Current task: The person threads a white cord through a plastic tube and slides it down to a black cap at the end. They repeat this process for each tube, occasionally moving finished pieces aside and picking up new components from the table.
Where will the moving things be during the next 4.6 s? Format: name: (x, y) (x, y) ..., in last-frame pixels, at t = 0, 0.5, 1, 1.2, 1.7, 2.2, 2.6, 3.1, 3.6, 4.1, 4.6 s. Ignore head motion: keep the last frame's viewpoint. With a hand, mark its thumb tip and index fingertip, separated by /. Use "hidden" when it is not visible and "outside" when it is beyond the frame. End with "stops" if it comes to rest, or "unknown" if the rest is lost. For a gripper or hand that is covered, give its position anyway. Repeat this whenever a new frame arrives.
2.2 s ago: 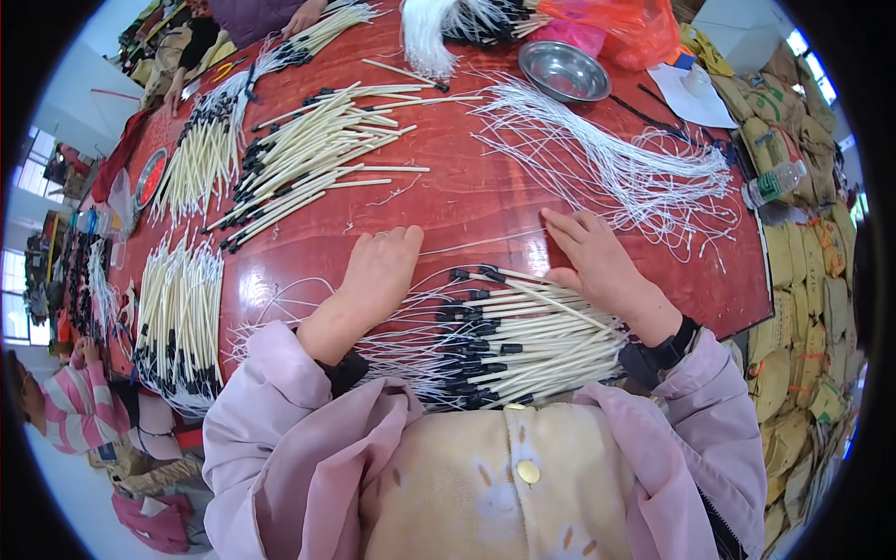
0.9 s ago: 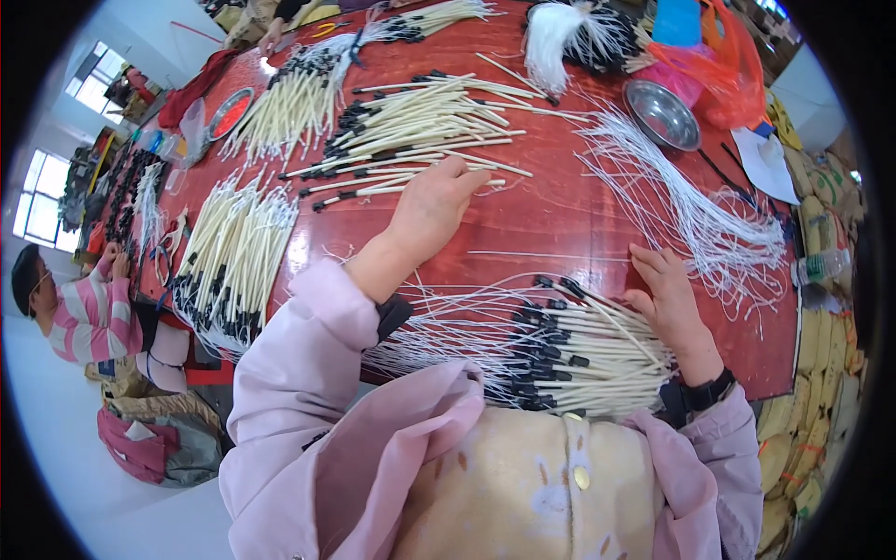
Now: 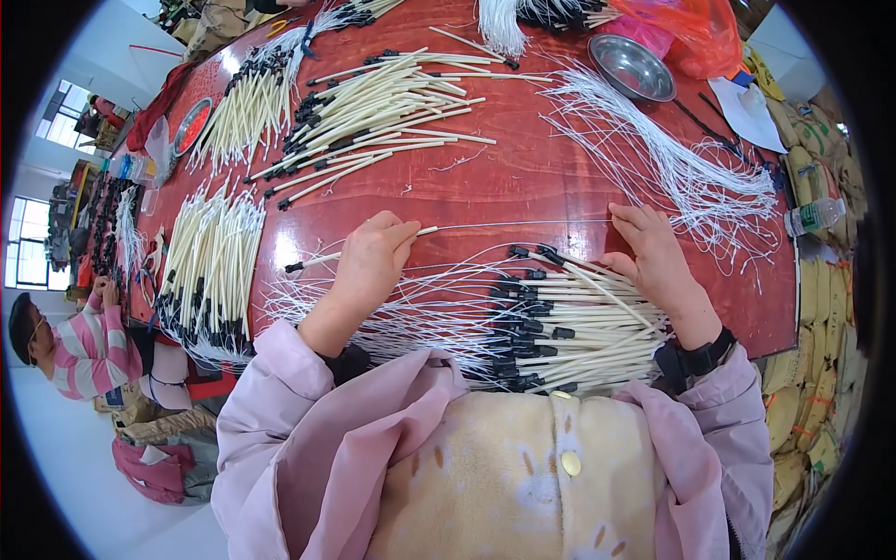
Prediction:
cream plastic tube with black cap: (361, 249) (515, 203) (519, 197) (529, 199) (602, 268) (591, 270) (591, 270) (591, 270) hidden hidden hidden
thin white cord: (526, 223) (585, 208) (578, 216) (588, 213) (418, 266) hidden hidden hidden hidden hidden hidden
thin white cord: hidden hidden hidden hidden (625, 225) (625, 225) (627, 213) (568, 215) (523, 205) (516, 217) (516, 215)
left hand: (408, 239)/(416, 224) (559, 225)/(566, 213) (453, 186)/(444, 176) (451, 189)/(445, 185) (215, 245)/(211, 247) (550, 193)/(555, 176) (580, 191)/(579, 180) (511, 212)/(499, 206) (440, 200)/(431, 205) (385, 177)/(371, 178) (387, 172)/(390, 156)
right hand: (607, 261)/(616, 217) (590, 273)/(601, 213) (585, 227)/(584, 206) (596, 217)/(600, 214) (656, 325)/(662, 320) (640, 268)/(643, 233) (655, 240)/(663, 201) (610, 267)/(614, 203) (603, 272)/(610, 212) stops

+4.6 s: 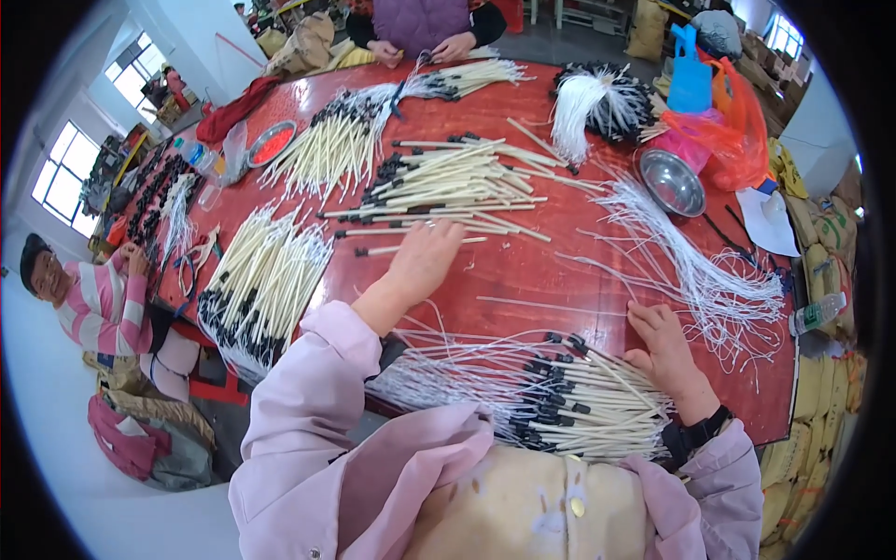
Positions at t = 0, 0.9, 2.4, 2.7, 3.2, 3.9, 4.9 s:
cream plastic tube with black cap: (420, 245) (402, 299) (424, 290) (542, 297) (550, 301) (561, 306) (606, 358)
thin white cord: (554, 307) (550, 304) (561, 302) (612, 307) (612, 312) (491, 281) hidden
left hand: (452, 247)/(458, 234) (439, 297)/(440, 291) (464, 289)/(465, 284) (586, 313)/(593, 305) (487, 297)/(477, 280) (441, 252)/(434, 251) (582, 307)/(594, 288)
right hand: (621, 362)/(633, 315) (615, 362)/(631, 314) (610, 368)/(631, 313) (596, 369)/(616, 305) (609, 327)/(608, 303) (627, 320)/(630, 318) (626, 359)/(633, 329)

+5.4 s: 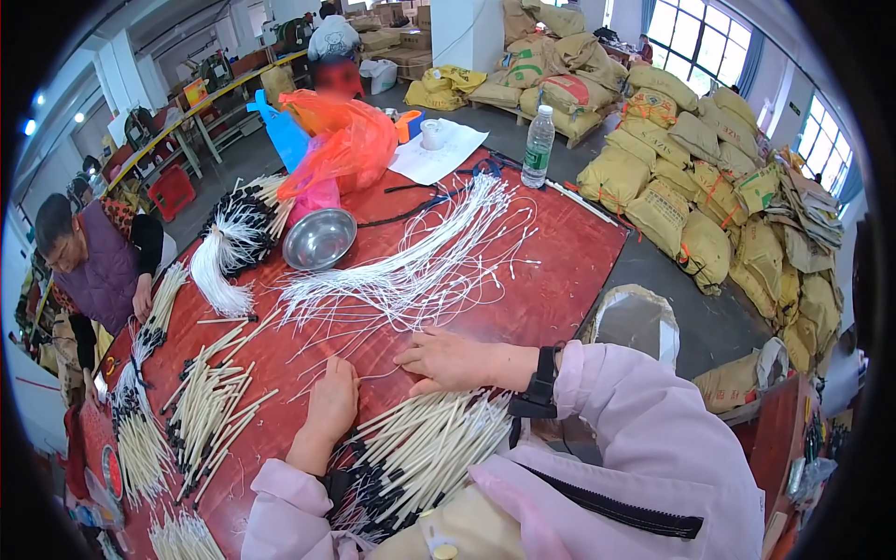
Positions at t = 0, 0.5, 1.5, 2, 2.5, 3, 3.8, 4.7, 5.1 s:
cream plastic tube with black cap: hidden hidden (231, 438) (231, 438) (235, 437) (276, 434) (265, 492) (320, 419) (316, 420)
thin white cord: (378, 375) (360, 378) (351, 396) (352, 398) (352, 398) (351, 399) (348, 402) (364, 381) (361, 373)
left hand: (357, 382)/(352, 377) (319, 406)/(318, 412) (305, 436)/(303, 443) (228, 451)/(220, 448) (228, 453)/(223, 445) (282, 437)/(277, 428) (280, 475)/(277, 471) (345, 407)/(344, 401) (276, 437)/(268, 436)
right hand: (416, 398)/(410, 372) (427, 377)/(406, 356) unknown

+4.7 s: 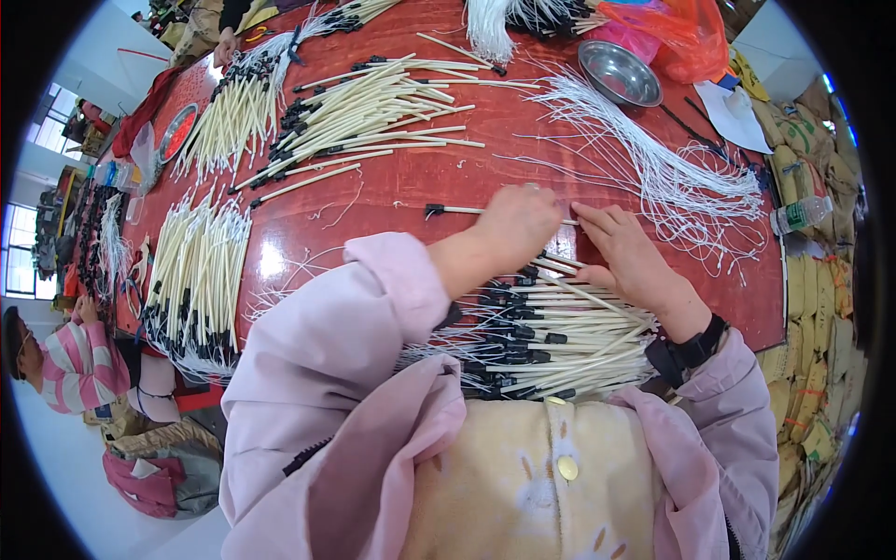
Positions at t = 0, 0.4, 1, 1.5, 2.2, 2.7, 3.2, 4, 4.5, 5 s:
cream plastic tube with black cap: (503, 214) (504, 213) (490, 217) (568, 240) (585, 267) stops
thin white cord: (577, 223) (583, 213) (534, 218) (408, 231) hidden hidden hidden hidden hidden hidden
thin white cord: hidden hidden hidden hidden hidden (666, 238) (679, 251) (567, 210) (531, 214) (534, 214)
left hand: (534, 225)/(538, 220) (440, 192)/(428, 184) (445, 216)/(448, 203) (259, 230)/(258, 236) (494, 185)/(491, 167) (631, 257)/(638, 251) (666, 243)/(668, 237) (465, 206)/(453, 205) (461, 214)/(450, 214) (459, 218)/(446, 219)
right hand: (586, 265)/(585, 222) (591, 241)/(585, 197) (546, 226)/(547, 224) (645, 262)/(649, 255) (623, 263)/(621, 232) (676, 236)/(677, 214) (677, 265)/(684, 255) (659, 214)/(661, 179) (595, 282)/(593, 225) (609, 265)/(607, 207)

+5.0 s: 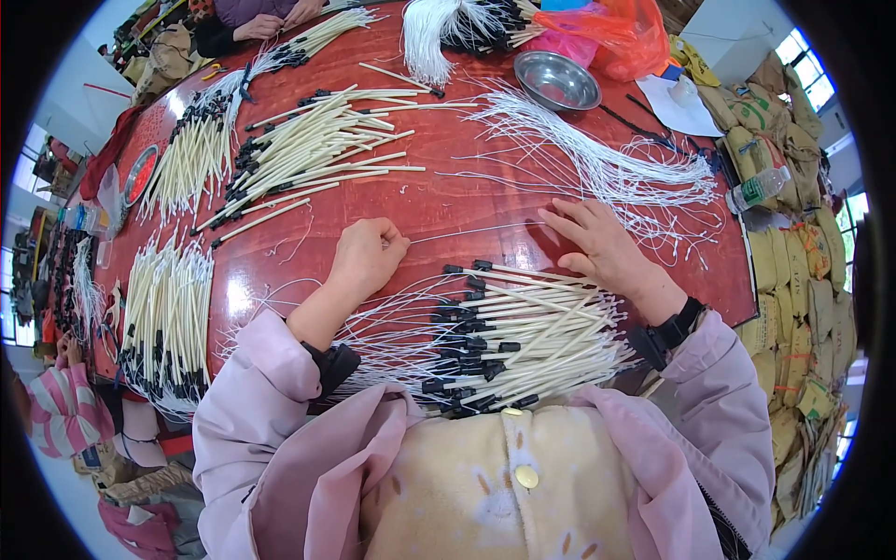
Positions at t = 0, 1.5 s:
thin white cord: (476, 230) (452, 244)
left hand: (404, 242)/(392, 245) (302, 203)/(298, 198)
right hand: (556, 269)/(548, 213) (545, 289)/(544, 222)

